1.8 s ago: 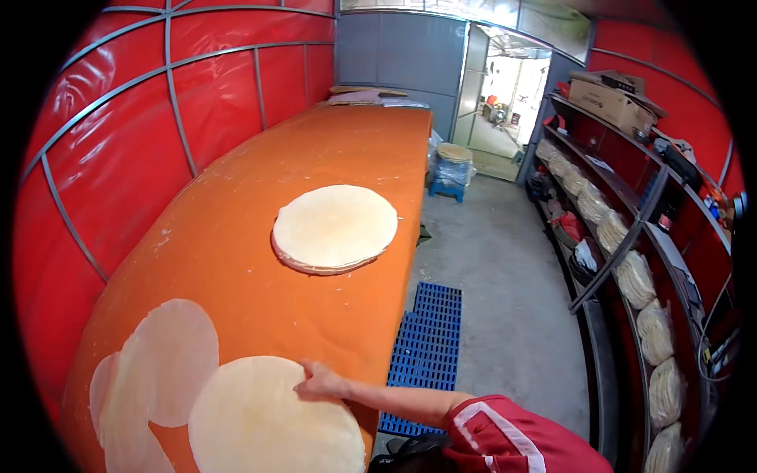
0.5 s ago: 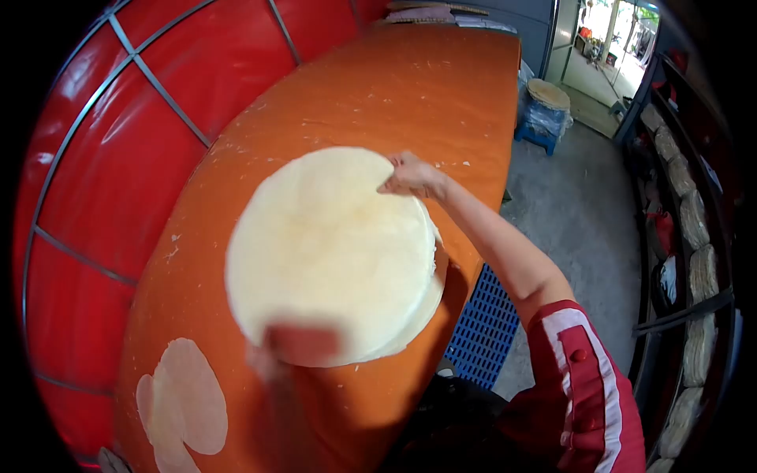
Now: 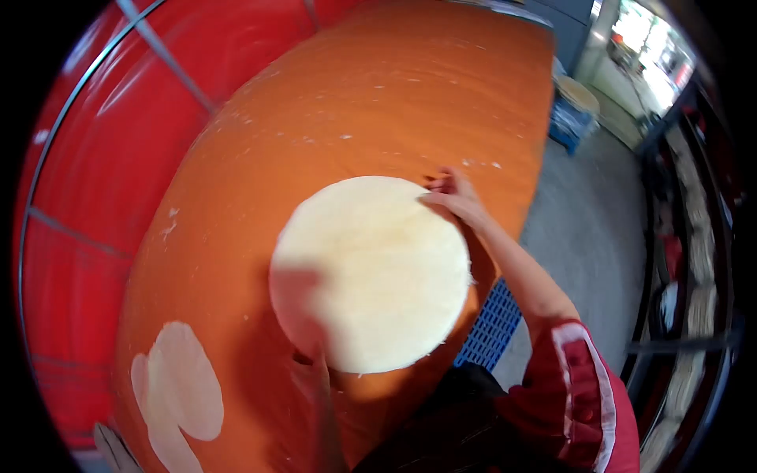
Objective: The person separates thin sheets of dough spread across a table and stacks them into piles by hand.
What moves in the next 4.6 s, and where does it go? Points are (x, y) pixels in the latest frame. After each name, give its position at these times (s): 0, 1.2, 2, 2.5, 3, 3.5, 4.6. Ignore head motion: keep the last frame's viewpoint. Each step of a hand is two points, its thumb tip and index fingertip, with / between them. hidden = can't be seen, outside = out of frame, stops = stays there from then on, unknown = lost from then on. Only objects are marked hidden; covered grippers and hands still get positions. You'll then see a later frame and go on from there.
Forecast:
stack of round dough sheets: (370, 273) (350, 284) (305, 300) stops
thin round dough sheet: (189, 381) (189, 381) (179, 395) outside outside outside hidden
thin round dough sheet: (148, 390) (148, 390) (148, 390) (148, 390) (148, 390) (200, 424) outside
thin creased dough sheet: hidden (168, 392) (168, 392) (168, 392) (157, 428) (152, 449) (174, 430)
left hand: (314, 349)/(299, 347) (296, 321)/(295, 332) (197, 426)/(201, 425) outside outside outside/(198, 470) outside
right hand: (427, 199)/(436, 176) (435, 229)/(435, 211) (237, 380)/(228, 372) (196, 448)/(182, 441) (160, 421)/(160, 419) (218, 461)/(214, 461) (185, 406)/(182, 395)

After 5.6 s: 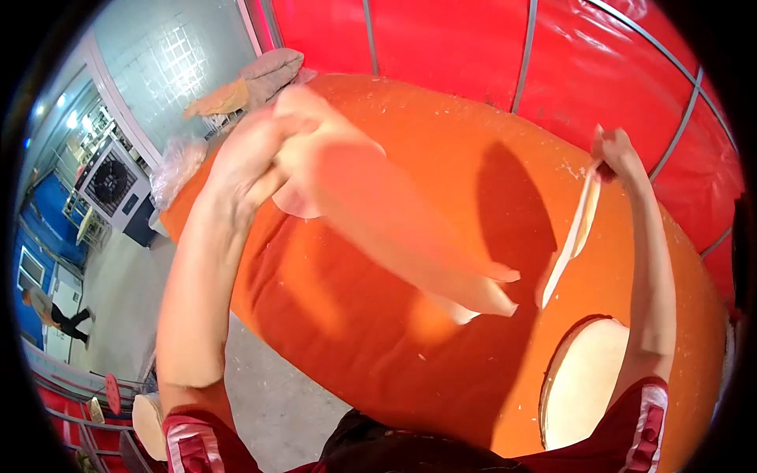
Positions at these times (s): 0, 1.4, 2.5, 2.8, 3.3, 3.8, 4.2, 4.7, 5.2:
thin round dough sheet: (384, 213) (394, 364) hidden hidden hidden hidden hidden hidden hidden
thin creased dough sheet: (576, 231) (399, 289) (393, 334) (392, 333) (388, 331) (390, 326) (390, 326) hidden hidden
thin round dough sheet: (298, 199) (298, 199) (298, 199) (298, 199) (298, 199) (298, 199) (301, 129) (395, 332) (395, 344)
left hand: (315, 117)/(325, 120) (287, 285)/(302, 289) (331, 385)/(333, 390) (333, 386)/(333, 395) (336, 389)/(330, 396) (319, 212)/(321, 206) (323, 152)/(327, 142) (356, 394)/(350, 379) (333, 396)/(326, 391)
right hand: (596, 144)/(597, 150) (481, 235)/(475, 235) (454, 282)/(461, 283) (452, 282)/(463, 281) (445, 283)/(456, 258) (408, 341)/(406, 312) (410, 342)/(408, 314) (493, 285)/(475, 282) (419, 392)/(420, 364)

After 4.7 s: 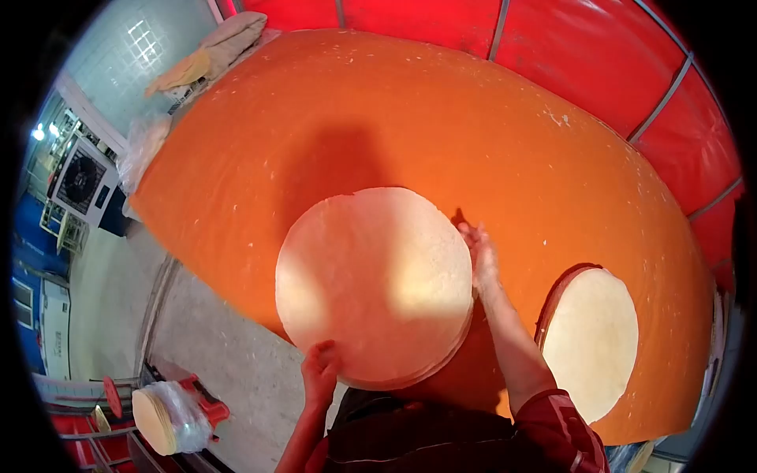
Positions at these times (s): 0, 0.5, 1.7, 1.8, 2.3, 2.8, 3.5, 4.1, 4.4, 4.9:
thin stack of round dough sheets: hidden hidden (362, 310) (363, 308) (366, 312) (416, 269) (424, 288) (427, 283) (436, 284) (453, 301)
left hand: (339, 358)/(331, 341) (316, 362)/(307, 357) (353, 373)/(331, 344) (353, 372)/(331, 344) (332, 368)/(321, 341) (326, 318)/(321, 299) (338, 299)/(334, 298) (350, 273)/(338, 257) (361, 244)/(362, 227) (377, 289)/(378, 274)
right hand: (478, 229)/(458, 227) (407, 350)/(404, 318) (391, 378)/(381, 365) (391, 371)/(376, 357) (399, 385)/(384, 371) (542, 270)/(529, 254) (501, 295)/(506, 294) (508, 300)/(509, 309) (485, 337)/(497, 327) (521, 326)/(525, 324)

